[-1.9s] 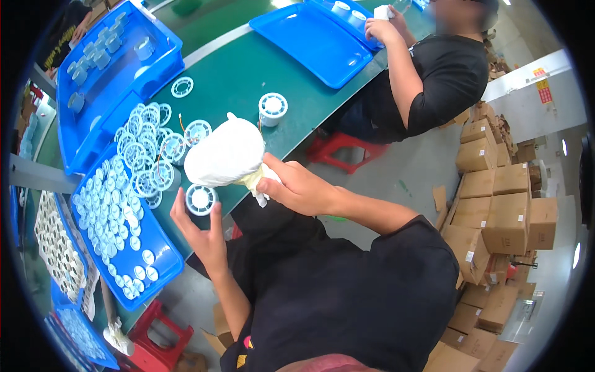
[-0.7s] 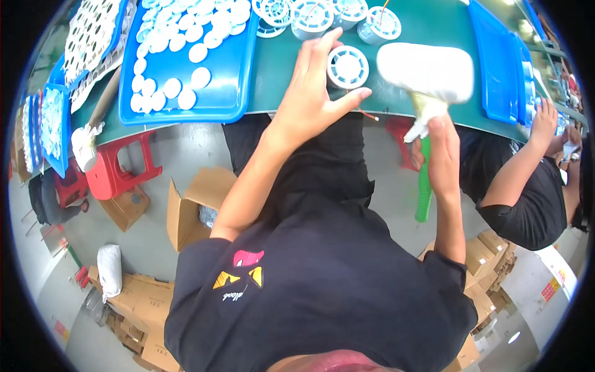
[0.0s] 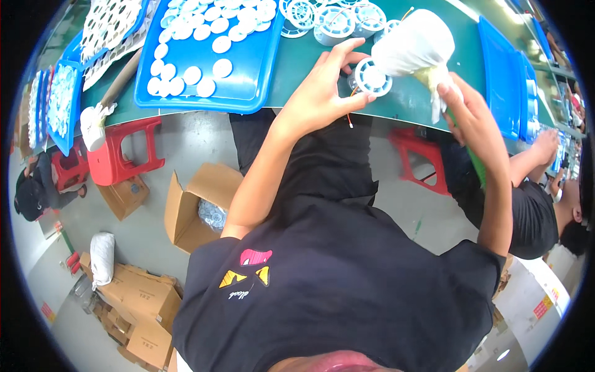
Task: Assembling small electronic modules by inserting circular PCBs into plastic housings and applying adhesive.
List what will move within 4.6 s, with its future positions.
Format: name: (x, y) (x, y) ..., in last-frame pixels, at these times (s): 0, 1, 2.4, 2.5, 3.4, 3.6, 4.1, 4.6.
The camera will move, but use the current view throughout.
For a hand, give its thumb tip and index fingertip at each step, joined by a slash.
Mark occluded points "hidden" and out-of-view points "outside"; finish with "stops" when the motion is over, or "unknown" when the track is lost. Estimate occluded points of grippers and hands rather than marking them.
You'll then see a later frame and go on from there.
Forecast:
cloth-wrapped mallet with green handle: (432, 74) (447, 82) stops
round white plastic housing with wire: (372, 77) (476, 81) stops
round white plastic housing with wire: (334, 24) (339, 53) (334, 78) (332, 82) (344, 75) stops
small white round cap: hidden hidden hidden hidden (360, 51) (350, 72) (349, 77) (348, 72)
left hand: (370, 103)/(361, 43) (343, 74)/(334, 25) (342, 91)/(327, 54) (341, 93)/(328, 55) (349, 96)/(333, 42) (349, 99)/(332, 48) (353, 98)/(335, 60) (349, 93)/(328, 58)
right hand: (438, 88)/(433, 90) (445, 97)/(460, 85) (252, 17)/(247, 6) (239, 33)/(227, 23) (359, 62)/(357, 39) (352, 83)/(351, 60) (326, 34)/(335, 26) (334, 23)/(350, 14)

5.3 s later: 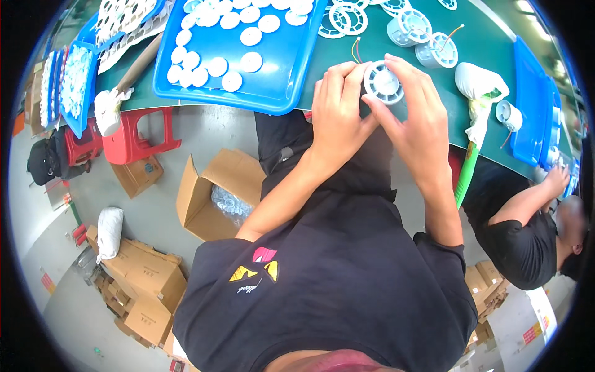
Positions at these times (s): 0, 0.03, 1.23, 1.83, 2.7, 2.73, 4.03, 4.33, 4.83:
cloth-wrapped mallet with green handle: (480, 108) (480, 108) (479, 108) (472, 138) (465, 119) (472, 124) (437, 105) (391, 109) (490, 132)
round white plastic housing with wire: (382, 85) (382, 84) (386, 82) (387, 82) (397, 80) (398, 81) (401, 94) (420, 84) (471, 94)
small white round cap: (384, 83) (384, 82) (390, 83) (389, 82) (401, 82) (402, 83) hidden (418, 85) (478, 96)
white slotted plastic ring: (384, 82) (384, 81) (390, 83) (389, 82) (401, 82) (402, 83) (403, 100) (419, 85) (478, 96)
left hand: (379, 104)/(366, 66) (379, 104)/(367, 66) (399, 105)/(379, 59) (395, 109)/(383, 59) (403, 103)/(390, 47) (403, 103)/(389, 47) (401, 109)/(365, 28) (352, 132)/(352, 122) (407, 74)/(393, 23)
right hand: (371, 99)/(389, 60) (372, 98)/(390, 60) (471, 117)/(490, 114) (469, 145)/(447, 134) (470, 127)/(449, 123) (475, 130)/(453, 123) (437, 112)/(430, 114) (387, 126)/(394, 118) (485, 139)/(478, 140)

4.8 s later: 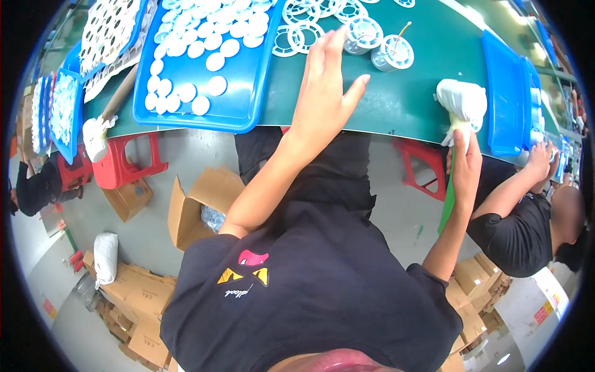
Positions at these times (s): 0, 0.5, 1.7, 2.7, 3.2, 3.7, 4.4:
cloth-wrapped mallet with green handle: (461, 123) (438, 47) (425, 52) stops
round white plastic housing with wire: (435, 88) (472, 93) stops
round white plastic housing with wire: (363, 35) (346, 74) (331, 92) (336, 91) (334, 89) (333, 89) (339, 91)
small white round cap: (439, 88) (478, 93) stops
white slotted plastic ring: (440, 88) (478, 93) stops
white slotted plastic ring: (306, 37) (306, 37) (306, 37) (306, 37) (310, 35) (375, 85) (339, 89)
left hand: (365, 78)/(345, 30) (352, 94)/(330, 50) (347, 101)/(338, 68) (346, 104)/(335, 63) (350, 107)/(330, 63) (344, 109)/(330, 64) (337, 106)/(320, 73)
right hand: (458, 131)/(451, 133) (429, 56)/(433, 61) (281, 28)/(282, 15) (337, 81)/(343, 74) (299, 38)/(321, 36) (366, 101)/(387, 77) (321, 103)/(352, 73)

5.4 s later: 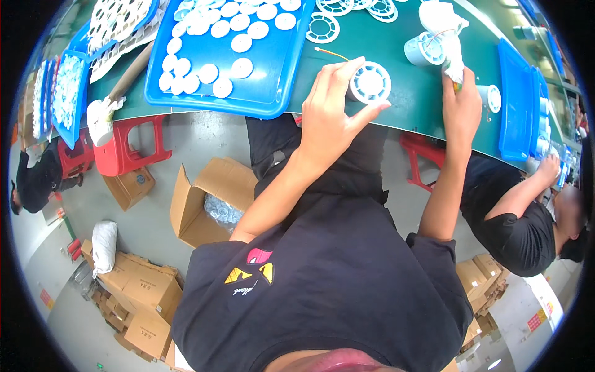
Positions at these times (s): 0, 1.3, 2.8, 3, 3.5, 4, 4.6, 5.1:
cloth-wrapped mallet with green handle: (453, 56) (431, 111) (455, 100) (447, 99) (387, 127) (472, 102) (475, 96) (475, 96)
round white plastic housing with wire: (369, 83) (376, 82) (389, 91) (391, 88) (417, 86) (497, 103) stops
round white plastic housing with wire: (425, 49) (425, 49) (425, 49) (425, 49) (425, 49) (428, 51) (372, 89) (375, 86)
small white round cap: (371, 82) (378, 82) (393, 91) (395, 88) (418, 87) (500, 103) stops
white slotted plastic ring: (371, 82) (378, 82) (393, 91) (395, 88) (418, 87) (500, 103) stops
left hand: (383, 106)/(360, 61) (383, 105)/(362, 47) (387, 111)/(373, 47) (387, 111)/(369, 44) (297, 59)/(320, 32) (435, 75)/(441, 38) (375, 109)/(371, 46) (375, 106)/(369, 61)
right hand: (446, 74)/(459, 70) (403, 114)/(406, 116) (432, 110)/(432, 109) (421, 108)/(417, 103) (383, 139)/(396, 113) (458, 113)/(476, 105) (366, 63)/(363, 52) (344, 30)/(346, 33)

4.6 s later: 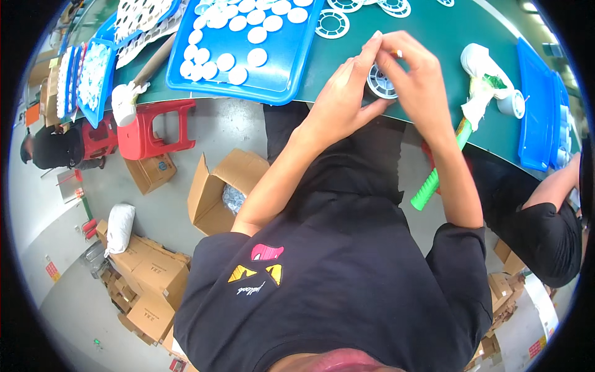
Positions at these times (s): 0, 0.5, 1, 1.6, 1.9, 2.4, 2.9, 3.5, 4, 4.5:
round white plastic housing with wire: (382, 80) (386, 77) (383, 79) (382, 70) (382, 71) (389, 85) (386, 72) stops
small white round cap: hidden hidden hidden (379, 54) (379, 61) (386, 79) (383, 68) (389, 72) stops
white slotted plastic ring: (332, 24) (332, 24) (332, 24) (332, 24) (332, 24) (351, 25) (414, 51) (391, 66) stops
left hand: (388, 102)/(379, 36) (389, 100)/(380, 53) (382, 97)/(375, 56) (388, 92)/(371, 53) (385, 92)/(369, 52) (385, 106)/(379, 67) (384, 94)/(372, 57) (381, 94)/(373, 55) stops
right hand: (377, 54)/(374, 44) (353, 22)/(357, 26) (289, 19)/(293, 9) (382, 51)/(373, 49) (384, 44)/(376, 32) (353, 40)/(357, 29) (407, 62)/(422, 39) (384, 91)/(396, 50) stops

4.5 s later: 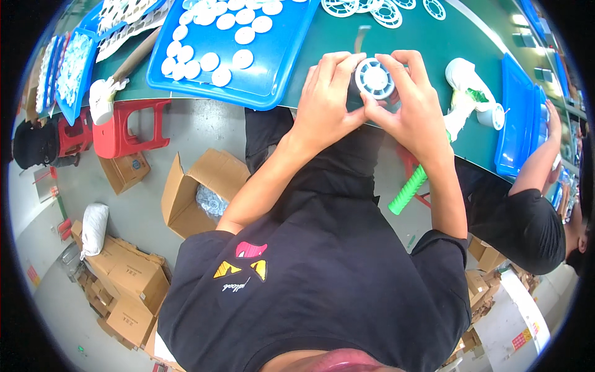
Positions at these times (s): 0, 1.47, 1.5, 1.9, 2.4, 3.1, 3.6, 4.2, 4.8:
cloth-wrapped mallet with green handle: (462, 104) (434, 114) (442, 117) (439, 135) (451, 127) (441, 68) (442, 71) (414, 68) (414, 68)
round white plastic housing with wire: (374, 79) (371, 80) (370, 81) (374, 85) (375, 87) (372, 90) (380, 89) (479, 90) (457, 95)
small white round cap: (375, 77) (371, 79) (371, 80) (375, 85) (377, 87) (374, 89) (381, 88) hidden hidden
white slotted plastic ring: (375, 77) (370, 78) (370, 79) (374, 84) (376, 87) (374, 88) (380, 88) (488, 94) hidden
left hand: (370, 102)/(364, 62) (379, 103)/(366, 51) (379, 104)/(365, 50) (380, 112)/(361, 52) (385, 114)/(366, 50) (380, 118)/(347, 39) (379, 111)/(372, 71) (380, 103)/(375, 76) (375, 106)/(374, 83)
right hand: (367, 99)/(381, 60) (450, 123)/(424, 122) (454, 122)/(427, 121) (434, 136)/(423, 133) (456, 130)/(428, 128) (439, 75)/(440, 83) (431, 82)/(441, 83) (476, 83)/(497, 80) outside

